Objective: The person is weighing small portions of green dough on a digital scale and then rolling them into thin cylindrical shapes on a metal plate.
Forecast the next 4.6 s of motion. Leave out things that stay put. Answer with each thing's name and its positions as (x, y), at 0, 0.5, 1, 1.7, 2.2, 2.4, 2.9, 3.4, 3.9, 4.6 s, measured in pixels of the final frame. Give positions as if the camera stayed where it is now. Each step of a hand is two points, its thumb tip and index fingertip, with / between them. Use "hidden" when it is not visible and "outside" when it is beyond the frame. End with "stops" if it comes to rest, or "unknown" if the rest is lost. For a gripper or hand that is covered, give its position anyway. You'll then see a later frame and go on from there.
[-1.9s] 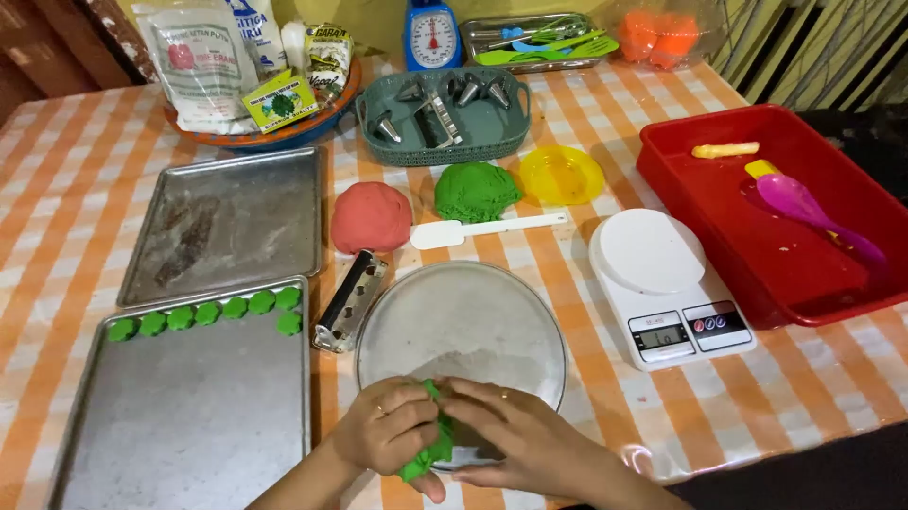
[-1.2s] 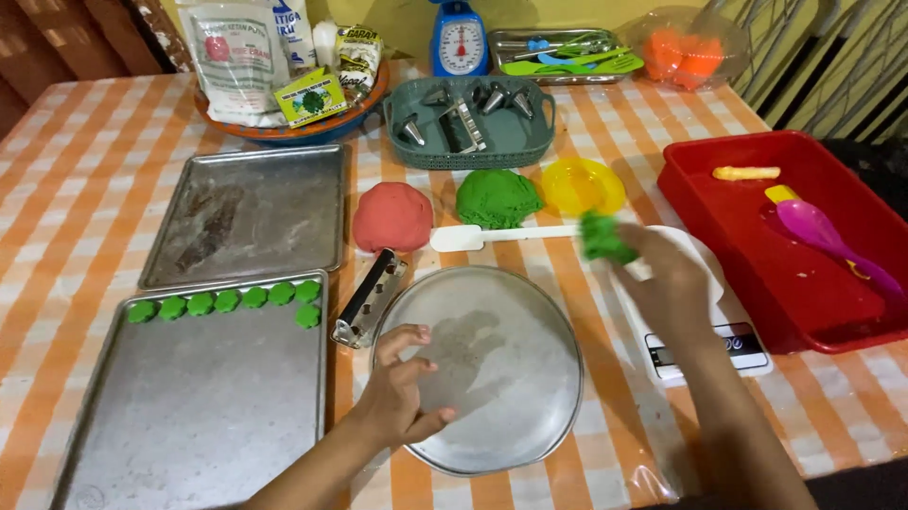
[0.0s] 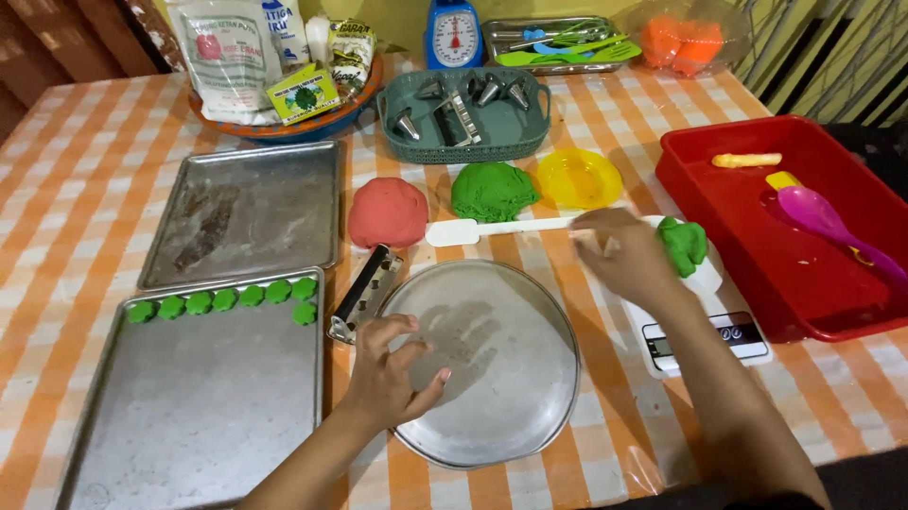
white spatula: (504, 227) (501, 243) (517, 243) (558, 122) (536, 127) (552, 132) (543, 139) (560, 146) (604, 174) (531, 122)
left hand: (445, 367)/(426, 348) (443, 357)/(426, 341) (457, 354)/(451, 342) (467, 232)/(471, 202) (466, 232)/(468, 206) (470, 232)/(469, 203) (475, 225)/(466, 217) (481, 237)/(484, 218) (498, 243)/(505, 216) (478, 255)/(494, 229)
right hand: (575, 244)/(570, 227) (525, 255)/(512, 232) (495, 256)/(498, 251) (503, 178)/(536, 164) (483, 173)/(506, 177) (489, 176)/(511, 182) (489, 190)/(504, 193) (494, 197)/(512, 197) (547, 199)/(555, 201) (477, 176)/(502, 177)

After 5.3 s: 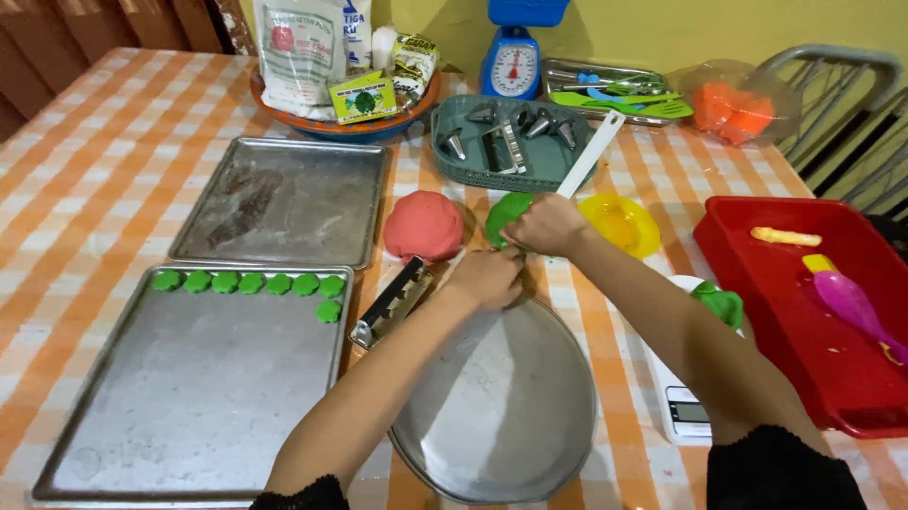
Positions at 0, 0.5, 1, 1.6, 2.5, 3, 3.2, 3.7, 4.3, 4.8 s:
green dough portion: (719, 306) (719, 306) (719, 306) (720, 312) (721, 318) (699, 317) (622, 355) (489, 334) (554, 366) (570, 388)
white spatula: (569, 186) (634, 210) (545, 244) (541, 255) stops
small green dough piece: hidden hidden (483, 227) (656, 292) hidden hidden hidden hidden hidden hidden
left hand: (518, 286)/(517, 270) (508, 266)/(502, 243) (490, 248)/(486, 212) (536, 324)/(534, 268) (447, 301)/(431, 248) (507, 338)/(507, 294) (530, 341)/(527, 270) (444, 263)/(462, 280) (485, 354)/(494, 301) (466, 319)/(485, 283)
right hand: (507, 230)/(532, 237) (554, 227)/(579, 237) (506, 249)/(505, 248) (660, 305)/(672, 280) (670, 331)/(709, 281) (671, 308)/(688, 295) (578, 320)/(587, 316) (459, 343)/(464, 277) (519, 315)/(478, 271) (553, 333)/(534, 353)

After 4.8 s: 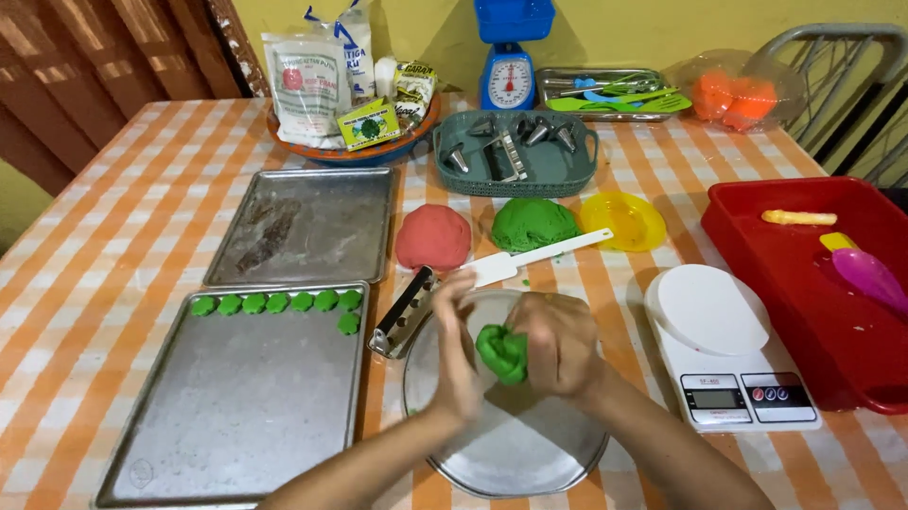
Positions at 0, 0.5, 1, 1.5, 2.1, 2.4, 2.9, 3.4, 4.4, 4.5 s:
green dough portion: (502, 353) (494, 294) (531, 312) (510, 328) (476, 348) (503, 363) (522, 345) (518, 299) (528, 350) (524, 342)
left hand: (456, 318)/(475, 285) (505, 289)/(489, 251) (548, 354)/(504, 286) (497, 335)/(510, 283) (447, 273)/(493, 301) (537, 383)/(546, 296) (529, 358)/(504, 368) (542, 335)/(515, 261) (539, 372)/(488, 381) (536, 364)/(494, 362)
right hand: (534, 323)/(523, 345) (554, 293)/(534, 245) (565, 257)/(538, 292) (522, 311)/(532, 331) (453, 367)/(463, 328) (514, 323)/(493, 330) (601, 265)/(526, 247) (549, 242)/(516, 262) (493, 339)/(514, 323) (502, 309)/(533, 324)

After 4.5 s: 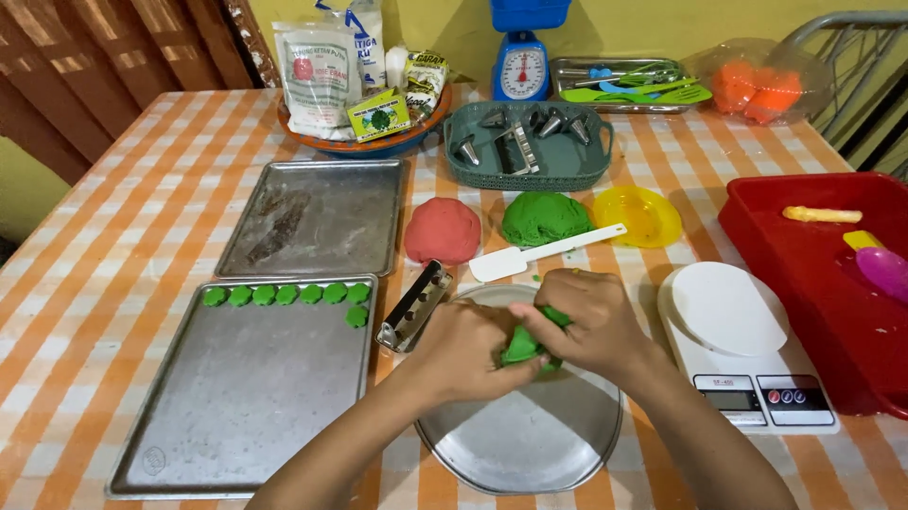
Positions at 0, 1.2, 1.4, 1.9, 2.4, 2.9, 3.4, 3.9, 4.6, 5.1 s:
green dough portion: (533, 340) (540, 319) (489, 327) (500, 353) (490, 315) (509, 311) (518, 330) (510, 337) (512, 332) (519, 346)
left hand: (546, 362)/(503, 359) (476, 261)/(558, 310) (464, 253)/(507, 268) (526, 309)/(513, 343) (490, 281)/(495, 283) (489, 285)/(504, 242) (542, 375)/(523, 304) (517, 336)/(480, 351) (510, 316)/(478, 353) (527, 366)/(503, 348)
right hand: (511, 306)/(543, 322) (554, 335)/(574, 317) (473, 441)/(470, 363) (476, 468)/(474, 407) (487, 334)/(515, 334) (539, 276)/(551, 329) (508, 322)/(546, 337) (536, 314)/(506, 297) (497, 354)/(521, 277) (530, 313)/(543, 325)

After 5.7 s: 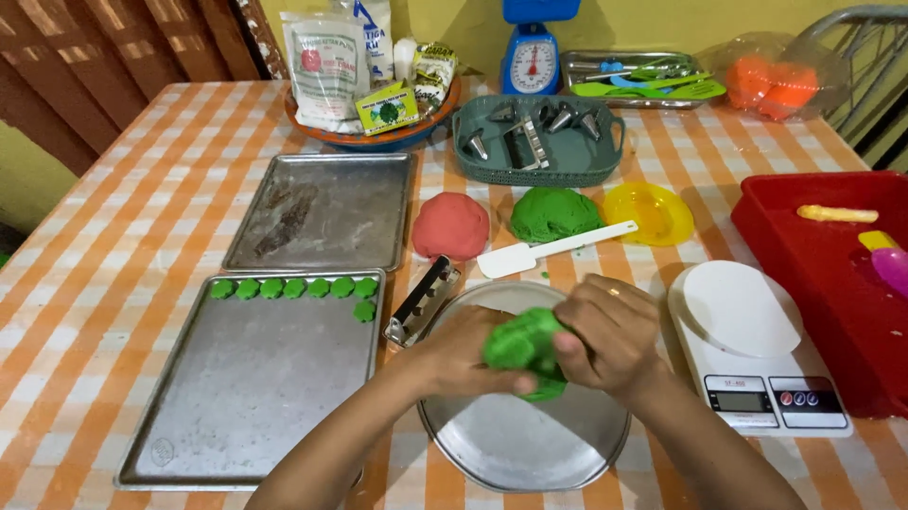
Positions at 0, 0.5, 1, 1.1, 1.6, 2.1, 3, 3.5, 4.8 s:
green dough portion: (526, 353) (514, 322) (500, 291) (501, 291) (515, 297) (510, 330) (524, 335) (514, 337) (532, 345)
left hand: (536, 382)/(518, 368) (526, 307)/(514, 289) (470, 266)/(468, 281) (479, 270)/(475, 280) (490, 272)/(488, 284) (508, 290)/(496, 307) (533, 316)/(503, 335) (520, 300)/(494, 313) (549, 357)/(510, 375)
right hand: (554, 341)/(557, 332) (545, 350)/(544, 284) (551, 278)/(546, 236) (500, 308)/(523, 243) (561, 263)/(537, 242) (517, 289)/(531, 308) (577, 326)/(526, 306) (524, 286)/(544, 319) (495, 327)/(517, 292)

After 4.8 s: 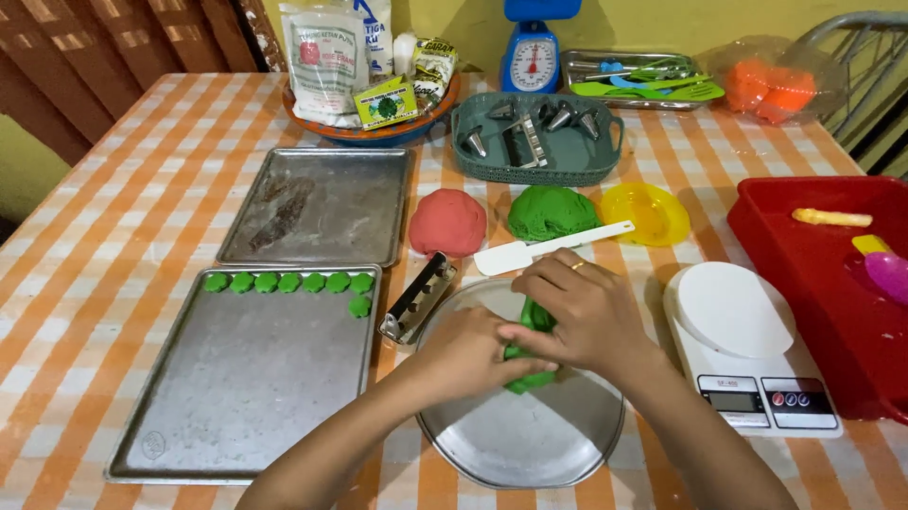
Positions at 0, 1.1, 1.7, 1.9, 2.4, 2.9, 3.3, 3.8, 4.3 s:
green dough portion: (531, 346) (521, 298) (525, 310) (517, 323) (515, 325) (521, 333) (512, 318) (520, 326) (515, 319)
left hand: (548, 358)/(508, 375) (501, 270)/(494, 262) (509, 281)/(502, 271) (520, 287)/(510, 276) (519, 290)/(518, 281) (495, 282)/(516, 282) (493, 276)/(498, 266) (513, 294)/(511, 289) (507, 290)/(503, 289)
right hand: (494, 328)/(517, 293) (620, 249)/(566, 262) (590, 312)/(568, 270) (530, 307)/(585, 323) (512, 311)/(533, 304) (544, 275)/(524, 293) (530, 293)/(515, 284) (528, 293)/(518, 284) (564, 272)/(524, 291)

